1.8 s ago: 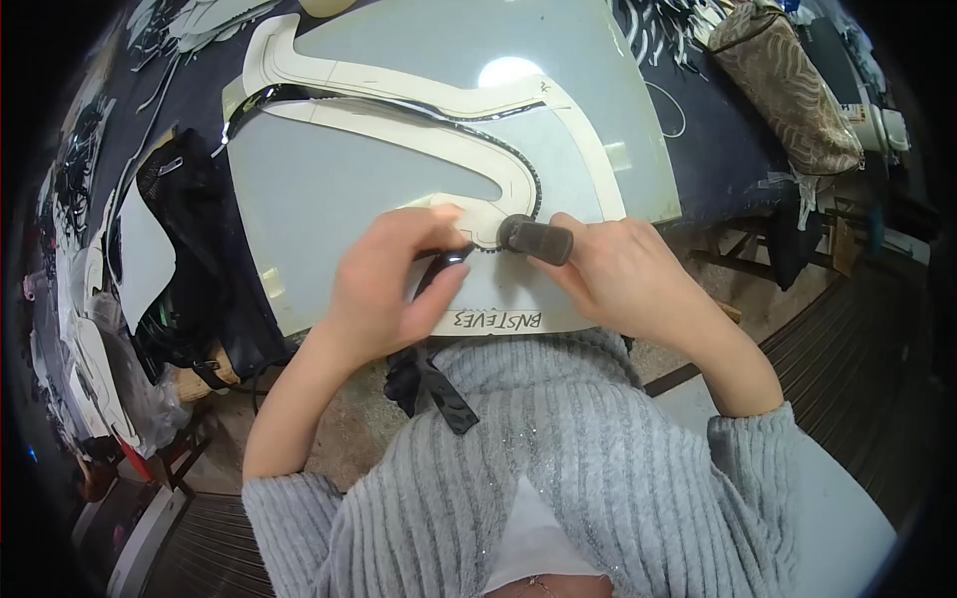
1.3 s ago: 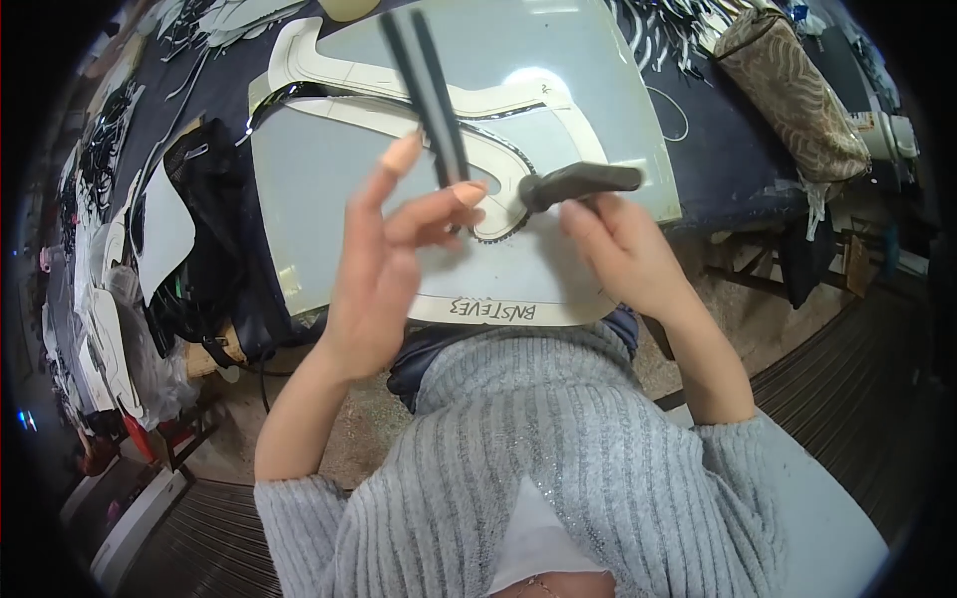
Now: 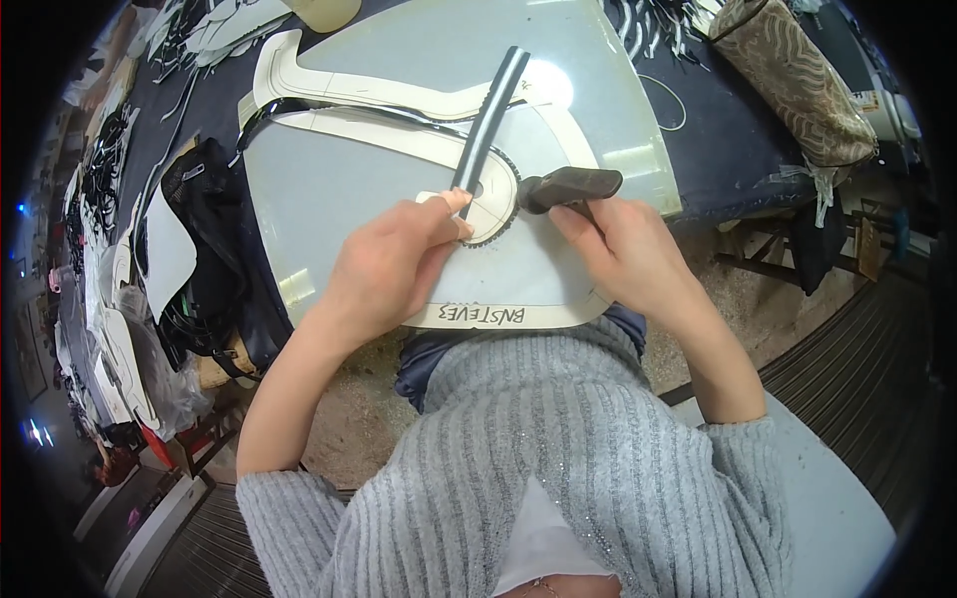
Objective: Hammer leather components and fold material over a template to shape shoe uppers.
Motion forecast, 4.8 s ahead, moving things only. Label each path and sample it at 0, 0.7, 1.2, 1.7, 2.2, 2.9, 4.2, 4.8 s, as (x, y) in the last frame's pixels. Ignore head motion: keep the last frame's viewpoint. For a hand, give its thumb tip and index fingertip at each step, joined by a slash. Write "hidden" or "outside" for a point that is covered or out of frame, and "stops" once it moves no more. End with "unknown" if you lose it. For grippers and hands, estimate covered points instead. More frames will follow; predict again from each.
shoemaker's hammer: (570, 187) (498, 221) (512, 233) (502, 232) (501, 239) (562, 179) (483, 202) (461, 215)
black and grey trim strip: (487, 120) (471, 144) (499, 151) (484, 153) (483, 151) (469, 150) (472, 126) (473, 127)
left hand: (452, 243)/(464, 201) (438, 253)/(439, 230) (440, 251)/(441, 223) (438, 250)/(439, 224) (436, 253)/(438, 226) (407, 270)/(373, 227) (433, 266)/(408, 228) (444, 290)/(449, 262)
right hand: (556, 211)/(574, 220) (496, 243)/(535, 246) (499, 256)/(534, 266) (498, 261)/(538, 263) (497, 271)/(539, 272) (544, 213)/(562, 208) (486, 226)/(511, 216) (467, 238)/(505, 219)

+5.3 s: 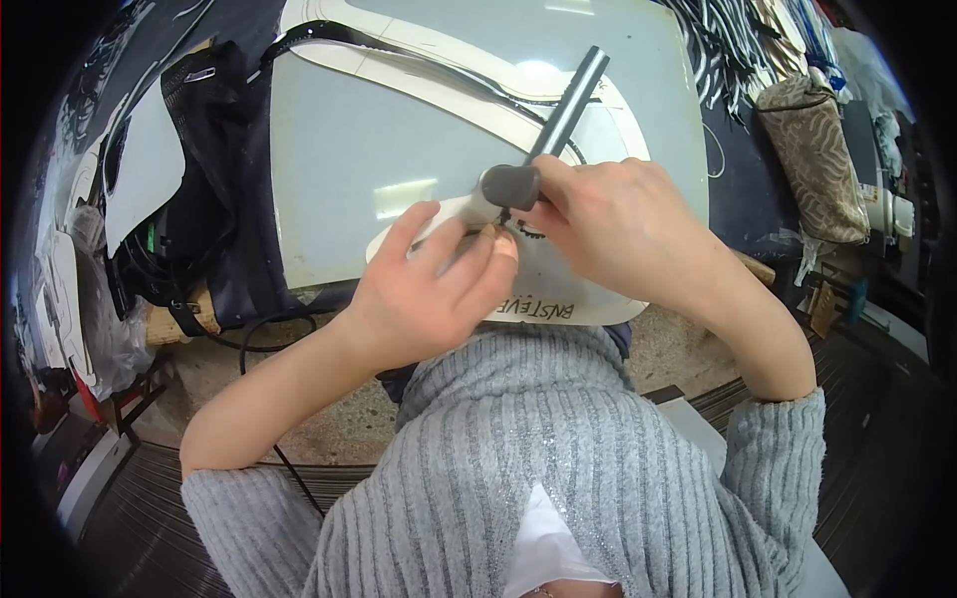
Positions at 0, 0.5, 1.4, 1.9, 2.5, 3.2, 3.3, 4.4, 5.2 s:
shoemaker's hammer: (511, 187) (538, 178) (538, 176) (538, 230) (537, 224) (554, 222) (551, 229) (529, 251) (520, 247)
black and grey trim strip: (567, 112) (569, 112) (550, 108) (551, 115) (552, 117) (552, 118) (553, 119) (551, 127) (549, 128)
left hand: (477, 270)/(495, 244) (477, 239)/(451, 172) (499, 263)/(526, 230) (506, 280)/(523, 251) (491, 273)/(505, 242) (477, 269)/(495, 247) (477, 268)/(496, 247) (469, 270)/(468, 236) (453, 274)/(443, 242)
right hand: (520, 214)/(563, 204) (536, 204)/(567, 201) (535, 202)/(565, 195) (550, 245)/(584, 229) (549, 242)/(580, 225) (552, 255)/(578, 238) (549, 255)/(576, 238) (535, 273)/(569, 259) (523, 271)/(559, 262)

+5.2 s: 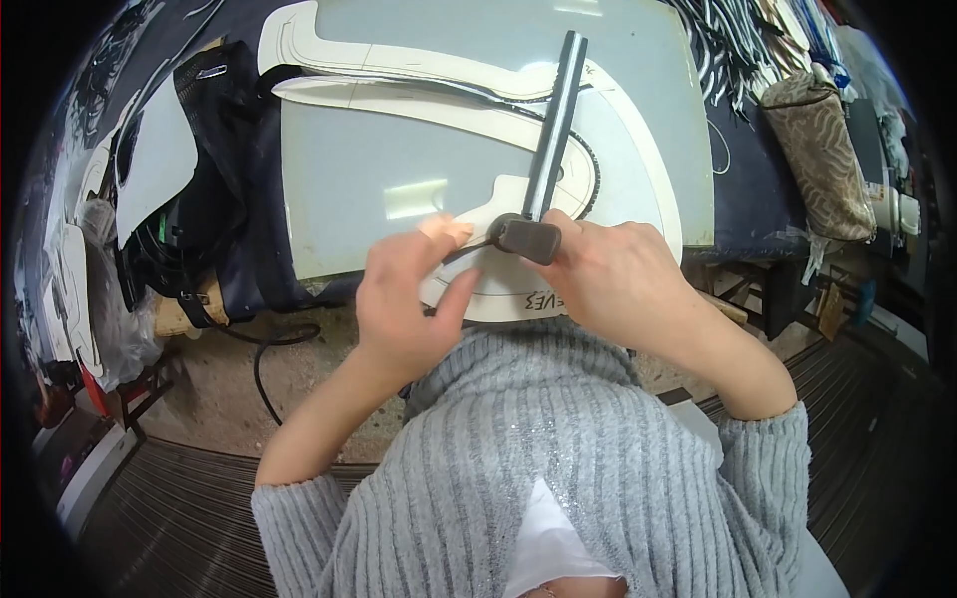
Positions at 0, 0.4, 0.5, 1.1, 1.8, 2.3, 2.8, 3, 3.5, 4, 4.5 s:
shoemaker's hammer: (528, 239) (517, 252) (511, 252) (513, 252) (483, 263) (482, 232) (481, 209) (479, 211) (465, 224) (459, 232) (470, 199)
cream curved shoe upper piece: (505, 129) (508, 126) (507, 126) (508, 125) (505, 127) (498, 110) (503, 106) stops
black and grey trim strip: (556, 123) (558, 125) (555, 125) (560, 123) (555, 127) (549, 112) (555, 101) (553, 101) (553, 101) (554, 96) (553, 88)
left hand: (461, 266)/(452, 233) (460, 268)/(466, 244) (460, 269)/(467, 246) (450, 272)/(452, 254) (454, 286)/(443, 269) (470, 297)/(447, 263) (465, 300)/(432, 238) (464, 304)/(443, 252) (460, 302)/(443, 258) (466, 294)/(436, 267) (455, 294)/(424, 261)
right hand: (531, 263)/(567, 254) (523, 269)/(558, 259) (520, 267)/(557, 259) (511, 271)/(552, 261) (492, 274)/(533, 259) (492, 258)/(531, 241) (488, 230)/(529, 216) (489, 231)/(528, 216) (478, 244)/(518, 224) (470, 252)/(509, 231) (487, 225)/(518, 208)

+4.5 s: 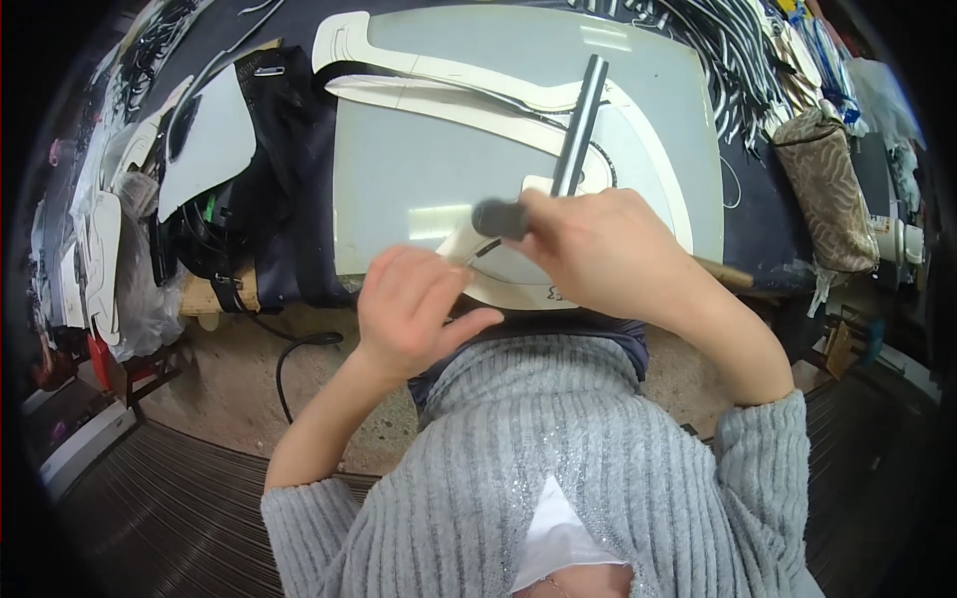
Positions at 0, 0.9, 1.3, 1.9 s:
shoemaker's hammer: (502, 220) (471, 241) (505, 248) (694, 172)
cream curved shoe upper piece: (534, 133) (546, 141) (546, 141) (559, 144)
black and grey trim strip: (580, 126) (595, 147) (595, 147) (622, 153)
left hand: (482, 306)/(458, 272) (100, 134)/(249, 3) (310, 125)/(322, 75) (560, 208)/(546, 179)
right hand: (517, 244)/(544, 231) (480, 266)/(515, 249) (519, 270)/(547, 263) (676, 181)/(661, 189)

